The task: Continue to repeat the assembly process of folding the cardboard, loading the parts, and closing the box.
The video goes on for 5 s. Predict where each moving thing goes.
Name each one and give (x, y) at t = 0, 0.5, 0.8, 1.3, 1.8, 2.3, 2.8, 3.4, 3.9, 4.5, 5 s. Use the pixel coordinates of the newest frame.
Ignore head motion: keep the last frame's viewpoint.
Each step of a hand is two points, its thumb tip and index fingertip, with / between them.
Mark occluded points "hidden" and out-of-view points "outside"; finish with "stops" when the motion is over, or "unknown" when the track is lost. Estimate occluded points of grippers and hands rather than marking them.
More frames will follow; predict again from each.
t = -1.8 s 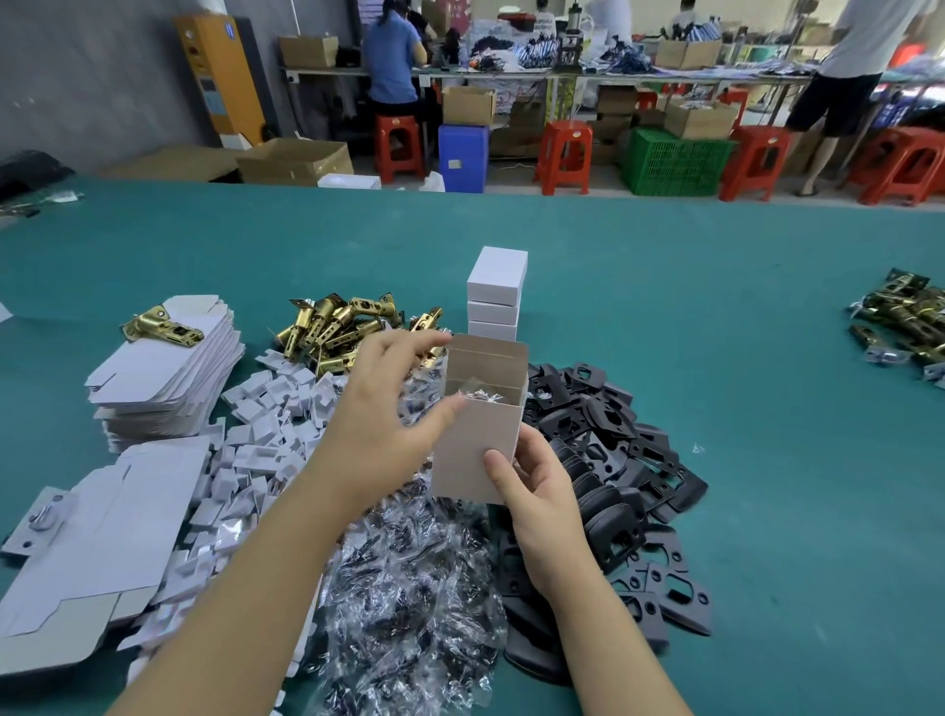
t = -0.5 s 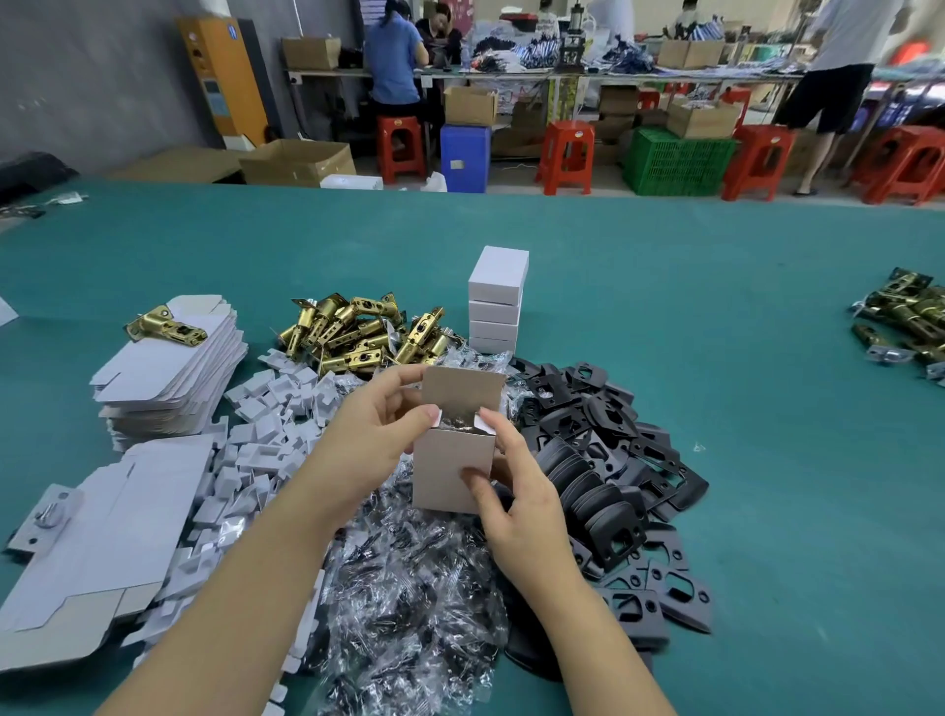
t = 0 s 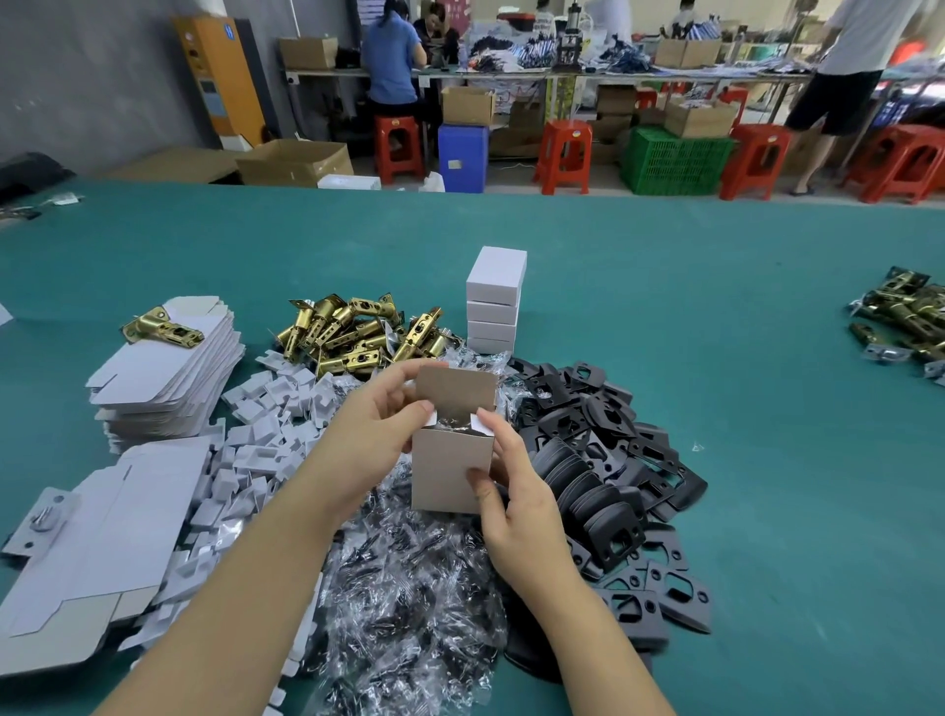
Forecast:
small white cardboard box: (453, 450) (453, 459) (453, 462) (456, 467) (456, 471) (460, 471) (463, 471) (466, 475) (467, 473) (460, 473) (448, 464)
left hand: (427, 400)/(452, 365) (428, 414)/(456, 394) (431, 417)/(463, 400) (457, 451)/(469, 433) (448, 455)/(463, 416) (452, 474)/(467, 411) (453, 475)/(466, 413) (450, 444)/(471, 410) (450, 447)/(480, 421) (437, 461)/(471, 414) (424, 446)/(435, 418)
right hand: (476, 471)/(477, 411) (476, 469)/(485, 421) (477, 471)/(484, 420) (487, 465)/(483, 414) (486, 447)/(478, 411) (493, 443)/(485, 417) (502, 447)/(487, 416) (481, 452)/(484, 405) (473, 458)/(498, 395) (498, 441)/(485, 400) (480, 448)/(475, 426)

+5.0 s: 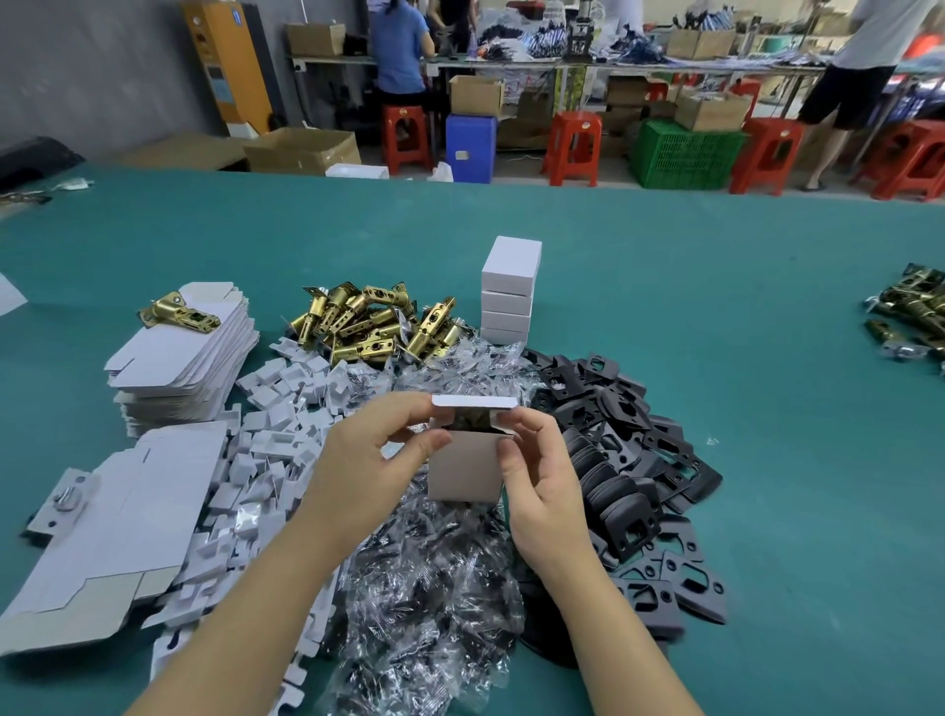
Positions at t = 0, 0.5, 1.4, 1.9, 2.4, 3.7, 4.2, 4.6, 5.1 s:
small white cardboard box: (468, 452) (460, 453) (465, 459) (467, 463) (468, 464) (473, 458) (496, 446) (468, 451) (471, 376)
left hand: (444, 433)/(456, 405) (394, 388)/(438, 413) (450, 428)/(467, 400) (458, 435)/(474, 408) (452, 438)/(471, 410) (448, 470)/(461, 410) (499, 453)/(490, 389) (513, 460)/(449, 439) (462, 386)/(458, 401)
right hand: (500, 436)/(495, 414) (490, 442)/(488, 415) (496, 443)/(500, 396) (509, 435)/(494, 414) (514, 438)/(493, 417) (496, 455)/(499, 410) (484, 476)/(481, 429) (495, 462)/(487, 426) (494, 452)/(533, 394)

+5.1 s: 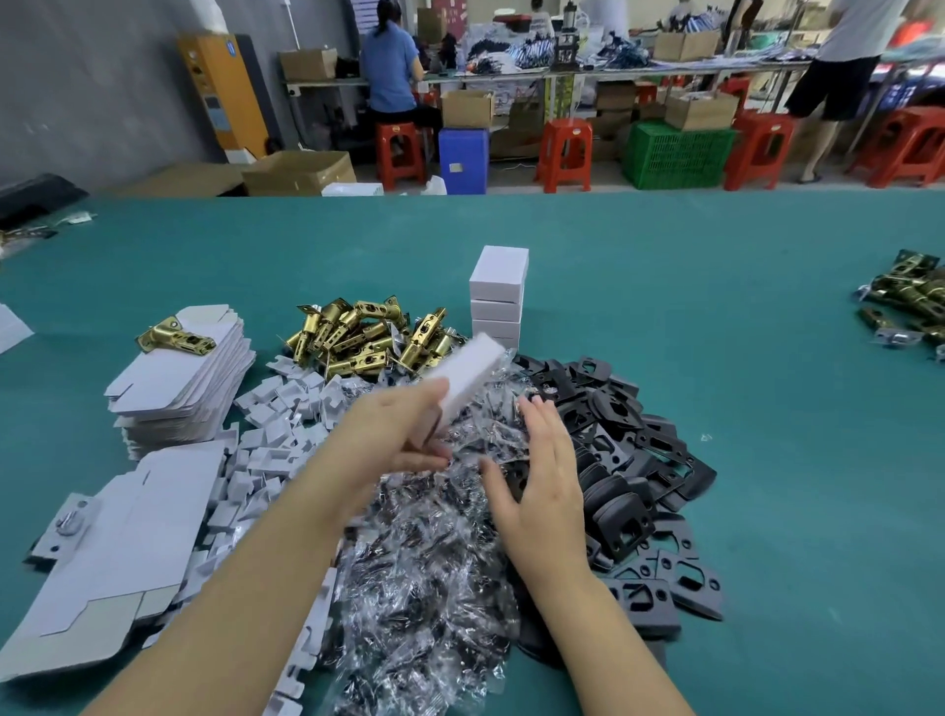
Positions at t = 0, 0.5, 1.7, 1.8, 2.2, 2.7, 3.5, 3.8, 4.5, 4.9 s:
small white cardboard box: (459, 384) (502, 210) (498, 254) stops
white folding cardboard box: (124, 543) (124, 543) (124, 543) (124, 543) (124, 543) (124, 543) (135, 532) (136, 531) (261, 403) (480, 366)
left hand: (450, 395)/(447, 409) (518, 229)/(478, 229) (544, 322)/(506, 259) (514, 378)/(498, 332) (231, 458)/(228, 460) (188, 492)/(196, 472) (219, 479)/(208, 473) (190, 491)/(205, 481) (207, 461)/(232, 394) (370, 398)/(385, 315)
right hand: (486, 459)/(521, 399) (482, 452)/(495, 418) (477, 461)/(485, 438) (477, 463)/(487, 440) (486, 468)/(494, 445) (518, 495)/(521, 476) (533, 506)/(533, 484) (528, 506)/(527, 483) (520, 504)/(522, 480) (472, 456)/(485, 406)

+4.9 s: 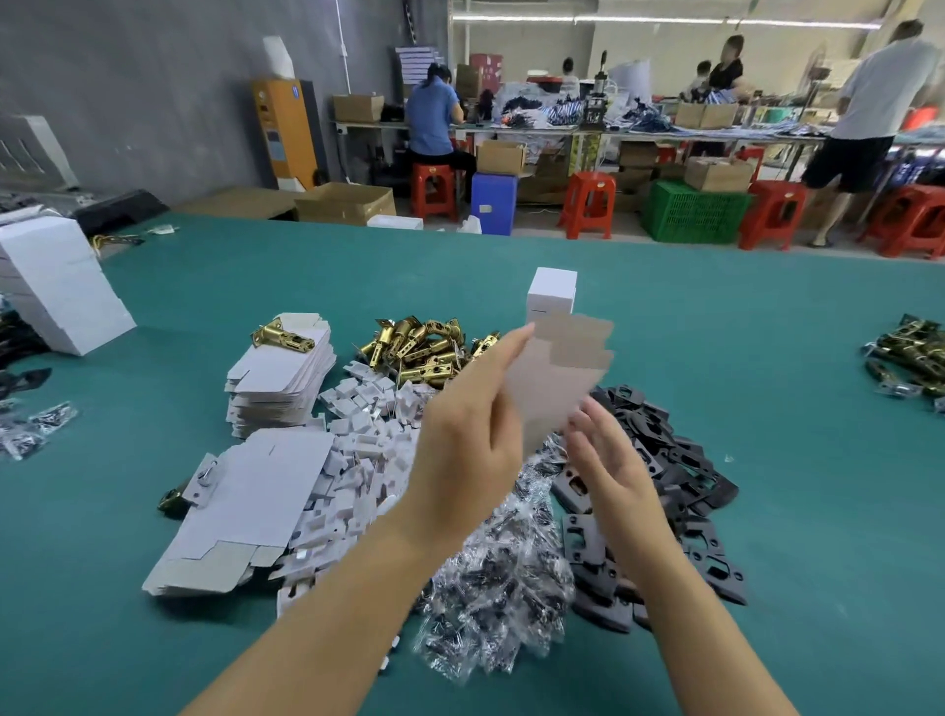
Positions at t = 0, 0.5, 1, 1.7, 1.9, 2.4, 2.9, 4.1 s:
white folding cardboard box: (549, 376) (558, 459) (586, 486) (560, 492) (556, 494) (538, 503) (530, 517) (544, 542)
left hand: (505, 380)/(520, 323) (577, 416)/(507, 364) (583, 443)/(573, 402) (549, 450)/(546, 419) (545, 454)/(547, 427) (529, 440)/(521, 413) (515, 436)/(519, 417) (513, 425)/(529, 438)
right hand: (560, 436)/(562, 404) (588, 404)/(536, 404) (595, 430)/(537, 436) (572, 443)/(546, 442) (569, 446)/(546, 440) (565, 454)/(570, 411) (552, 466)/(549, 433) (560, 455)/(555, 448)

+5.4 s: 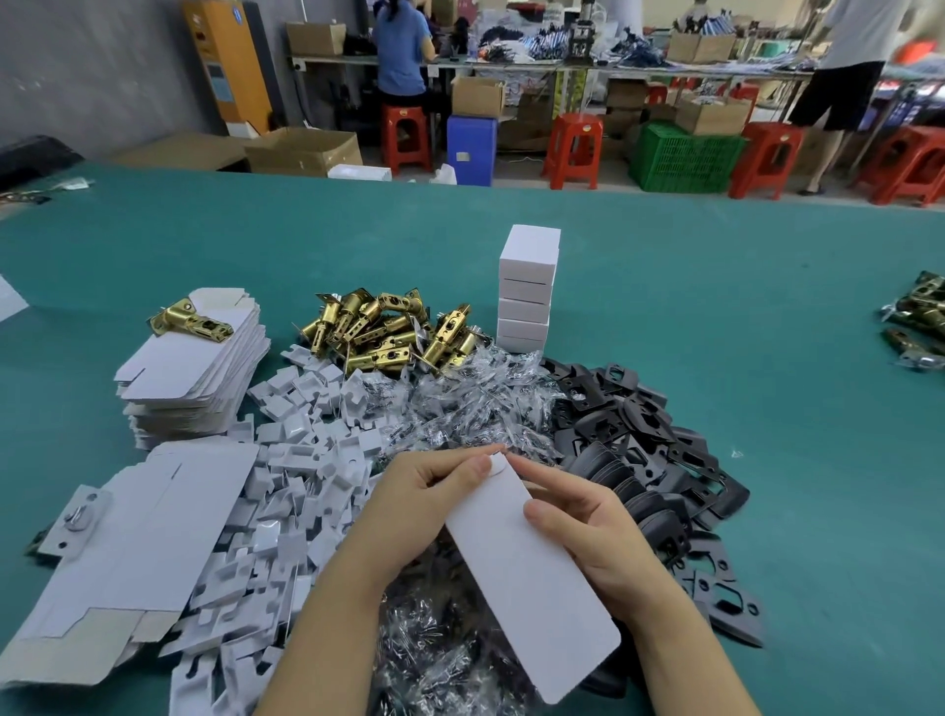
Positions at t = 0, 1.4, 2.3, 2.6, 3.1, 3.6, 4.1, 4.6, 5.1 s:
white folding cardboard box: (524, 564) (543, 558) (550, 561) (561, 525) (509, 414) (543, 422) (538, 417) (533, 417) (531, 420)
brass door latch: (446, 334) (446, 334) (446, 334) (446, 334) (446, 334) (446, 334) (452, 327) (457, 322) (440, 306)
left hand: (489, 454)/(504, 446) (486, 458)/(522, 426) (506, 470)/(532, 429) (479, 498)/(524, 436) (507, 476)/(503, 440) (457, 435)/(469, 421) (478, 303)/(473, 276) (441, 338)/(452, 303) (470, 305)/(443, 292)
right hand: (519, 499)/(500, 452) (533, 492)/(518, 452) (539, 496)/(519, 460) (551, 471)/(536, 446) (548, 468)/(539, 431) (533, 469)/(539, 441) (529, 465)/(532, 441) (527, 464)/(529, 440) (521, 462)/(530, 437)

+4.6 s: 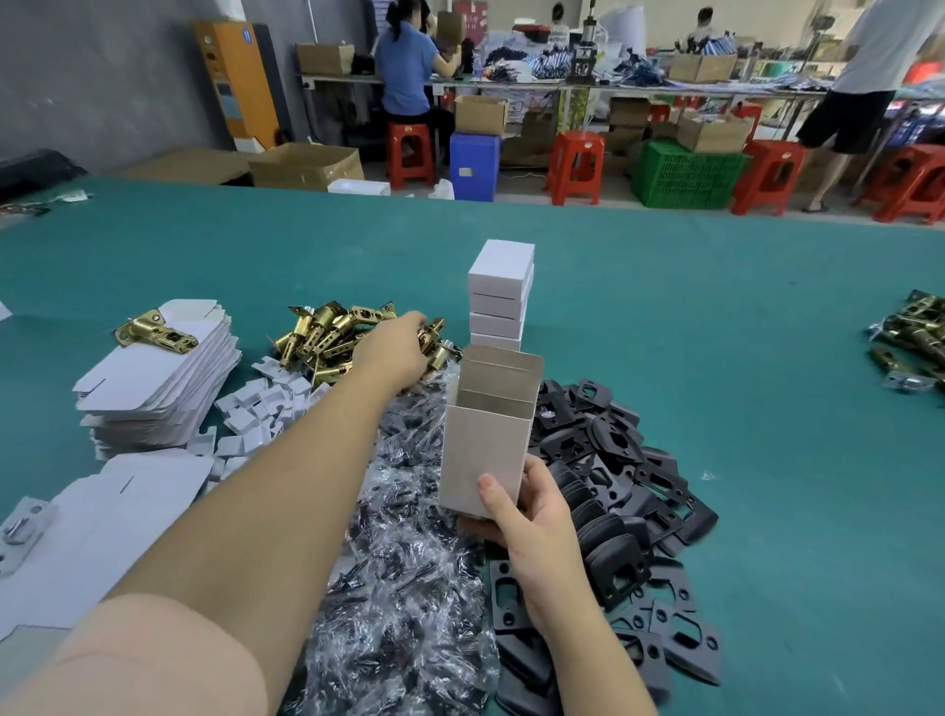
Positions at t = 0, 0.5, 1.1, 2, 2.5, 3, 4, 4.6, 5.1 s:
white folding cardboard box: (489, 435) (486, 438) (485, 441) (484, 433) (495, 430) (497, 433) (485, 442) (487, 446) (479, 456)
brass door latch: (428, 337) (389, 321) (461, 367) hidden hidden hidden hidden hidden hidden
white plastic insert: hidden hidden hidden hidden hidden hidden (488, 388) (504, 411) (469, 404)
left hand: (409, 352)/(423, 317) (421, 321)/(394, 307) (467, 355)/(465, 342) (424, 338)/(445, 345) (324, 401)/(327, 408) (302, 501)/(305, 490) (484, 369)/(487, 365) (491, 384)/(515, 395) (474, 379)/(493, 390)
right hand: (478, 484)/(485, 458) (472, 481)/(485, 456) (480, 481)/(483, 444) (482, 475)/(492, 443) (490, 477)/(499, 449) (491, 479)/(499, 449) (488, 479)/(491, 450) (486, 480)/(490, 450) (481, 483)/(499, 438)

